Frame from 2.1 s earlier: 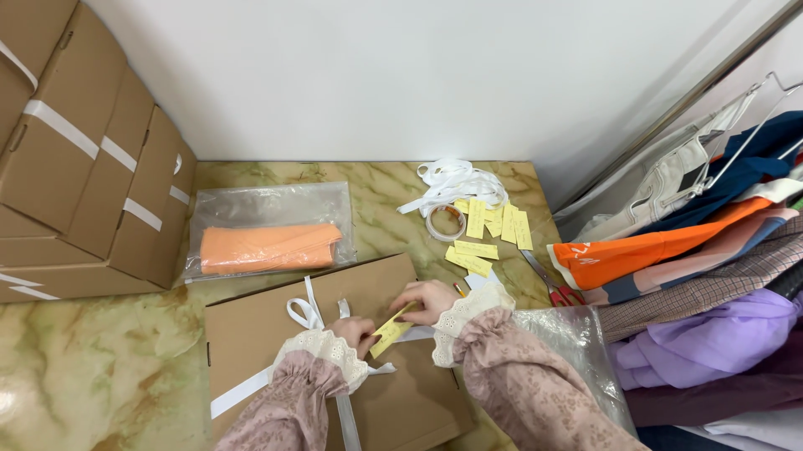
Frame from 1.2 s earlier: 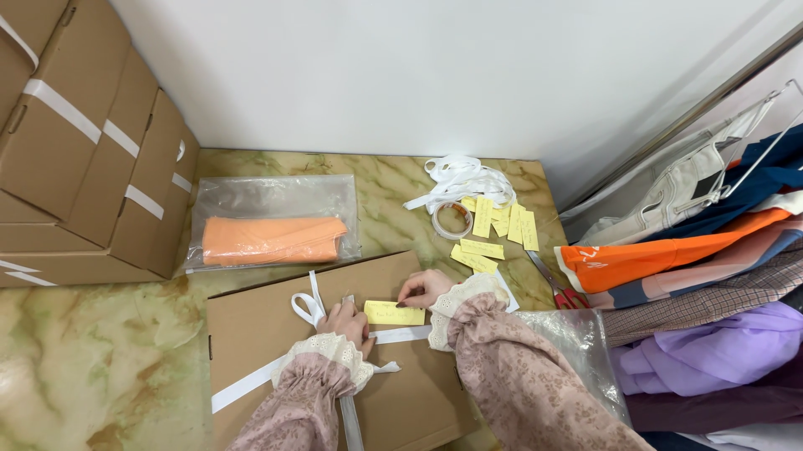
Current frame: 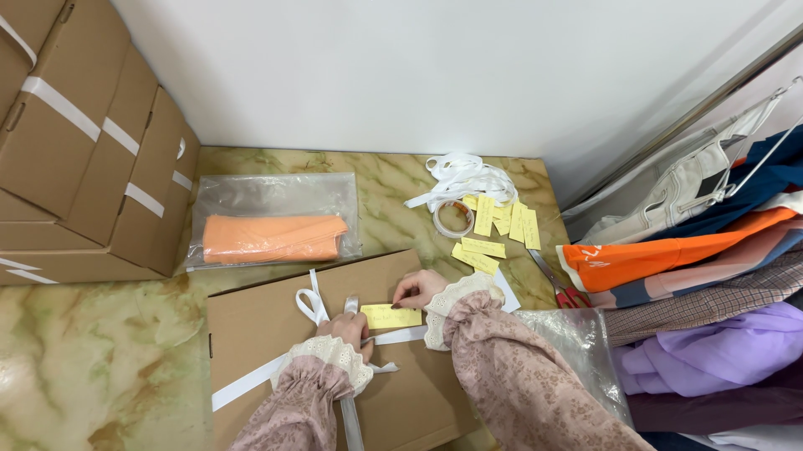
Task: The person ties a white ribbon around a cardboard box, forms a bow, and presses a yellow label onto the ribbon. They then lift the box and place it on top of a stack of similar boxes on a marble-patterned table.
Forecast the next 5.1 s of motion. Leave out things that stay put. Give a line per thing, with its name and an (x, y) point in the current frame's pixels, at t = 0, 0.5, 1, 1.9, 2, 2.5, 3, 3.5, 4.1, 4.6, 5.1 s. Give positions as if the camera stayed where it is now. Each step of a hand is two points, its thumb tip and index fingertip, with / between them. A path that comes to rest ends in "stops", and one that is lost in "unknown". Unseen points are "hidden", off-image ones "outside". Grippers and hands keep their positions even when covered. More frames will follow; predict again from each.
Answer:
yellow paper label: (391, 316) (390, 323) (394, 337) stops
left hand: (367, 343)/(362, 338) (366, 341)/(366, 337) (370, 342)/(364, 339) (380, 367)/(377, 337) stops
right hand: (397, 306)/(396, 305) (394, 314)/(393, 312) (396, 326)/(394, 324) (389, 367)/(389, 331) (389, 366)/(390, 331) (392, 361)/(401, 324) stops

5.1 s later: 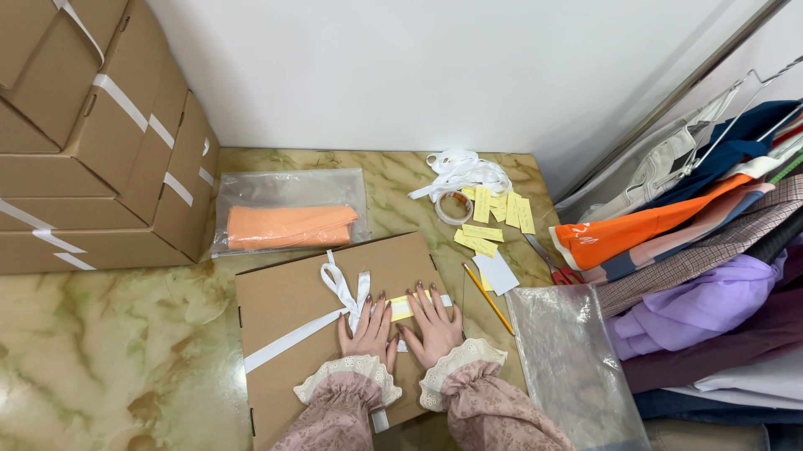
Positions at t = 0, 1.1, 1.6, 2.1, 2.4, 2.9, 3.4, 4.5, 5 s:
left hand: (395, 335)/(389, 306) (395, 336)/(389, 306) (395, 334)/(389, 305) (395, 335)/(390, 305) (395, 334)/(390, 305) (396, 335)/(390, 305) (396, 334)/(390, 304) (297, 377)/(258, 349) (284, 400)/(236, 380)
right hand: (402, 327)/(410, 296) (404, 327)/(410, 295) (404, 327)/(410, 295) (404, 326)/(410, 295) (403, 326)/(409, 295) (403, 327)/(410, 295) (403, 327)/(410, 295) (412, 325)/(431, 287) (428, 330)/(459, 304)

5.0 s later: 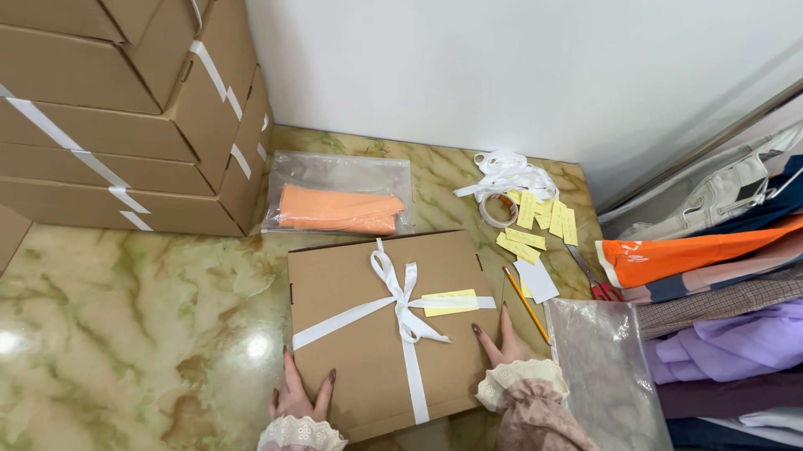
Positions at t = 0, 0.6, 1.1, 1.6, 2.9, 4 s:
cardboard box with white ribbon bow: (395, 328) (395, 328) (399, 346) (372, 406) outside outside
yellow paper label: (450, 302) (449, 297) (451, 314) (431, 369) (267, 410) outside
left hand: (330, 376)/(284, 351) (330, 374)/(283, 349) (339, 445)/(321, 398) outside outside outside
right hand: (477, 326)/(506, 303) (482, 334)/(490, 322) (492, 385)/(501, 362) outside/(478, 432) outside outside

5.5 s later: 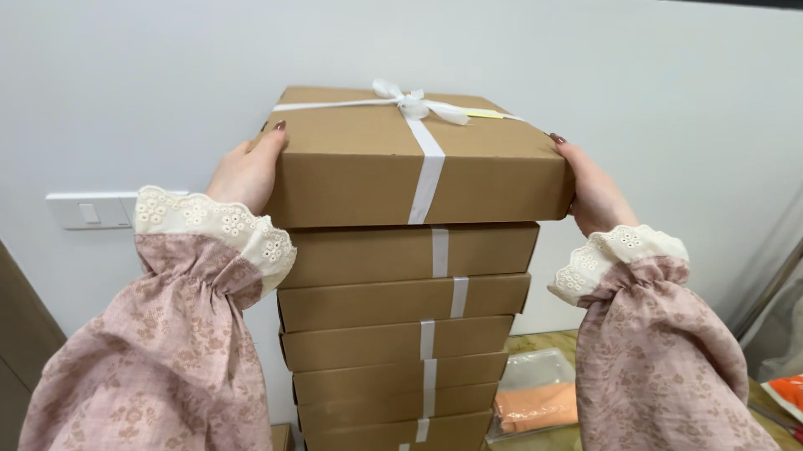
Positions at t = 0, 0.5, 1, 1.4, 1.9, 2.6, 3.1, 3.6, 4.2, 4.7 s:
cardboard box with white ribbon bow: (414, 153) (399, 161) (392, 161) (394, 166) (397, 175) hidden hidden hidden hidden hidden
yellow paper label: (483, 113) (454, 126) (449, 128) (456, 131) (459, 140) hidden hidden hidden hidden hidden
left hand: (296, 124)/(261, 145) (286, 140)/(266, 120) (342, 169)/(322, 140) (344, 178)/(320, 141) (362, 218)/(325, 163) outside outside outside outside outside
right hand: (545, 136)/(547, 150) (532, 141)/(556, 116) (465, 167)/(484, 131) (458, 177)/(491, 134) (449, 222)/(485, 175) outside/(444, 449) outside outside outside outside

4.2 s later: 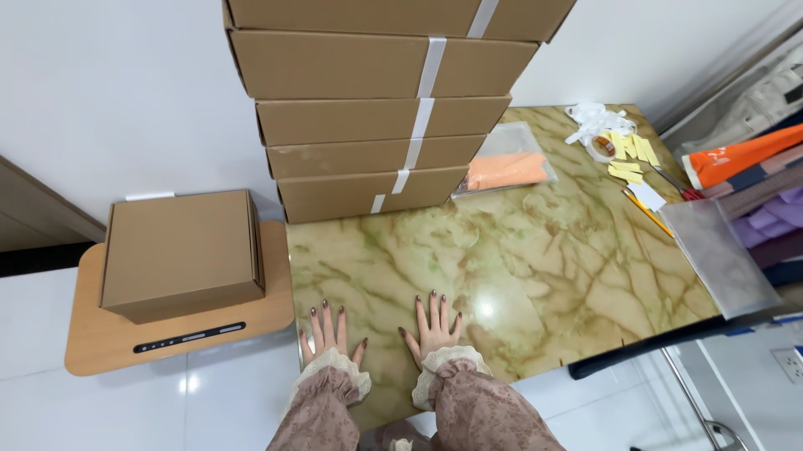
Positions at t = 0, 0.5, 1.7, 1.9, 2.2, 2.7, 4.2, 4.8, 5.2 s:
left hand: (365, 343)/(341, 309) (360, 376)/(337, 342) (380, 428)/(347, 392) (377, 433)/(348, 392) (380, 432)/(348, 393) (367, 432)/(343, 390) outside outside outside
right hand: (402, 328)/(418, 298) (398, 365)/(416, 332) (401, 425)/(419, 371) (401, 427)/(420, 371) (400, 430)/(420, 371) (400, 430)/(417, 371) outside outside outside

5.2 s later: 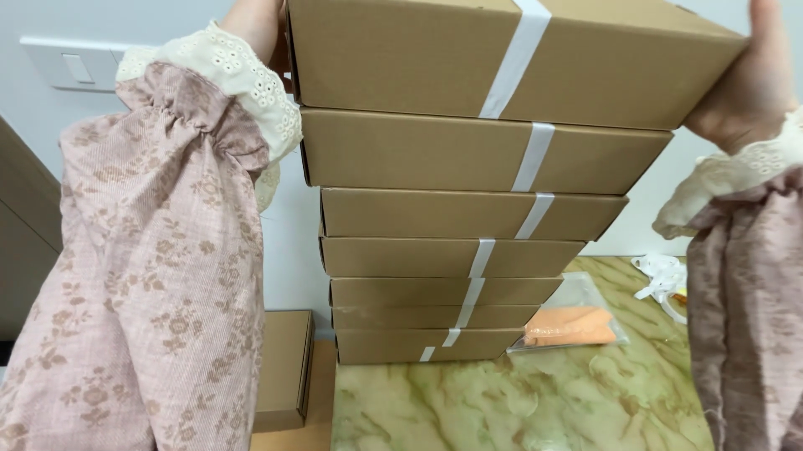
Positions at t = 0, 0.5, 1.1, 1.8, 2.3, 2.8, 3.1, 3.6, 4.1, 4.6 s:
cardboard box with white ribbon bow: (502, 53) (506, 57) (697, 146) outside outside outside outside outside (714, 444) (726, 440)
yellow paper label: outside outside outside outside outside outside outside outside (741, 421) (746, 423)
left hand: (294, 1)/(309, 31) outside/(302, 30) (239, 16)/(296, 67) unknown
right hand: outside/(639, 13) outside/(662, 15) outside outside outside outside outside outside outside/(792, 436) (768, 415)/(770, 409)

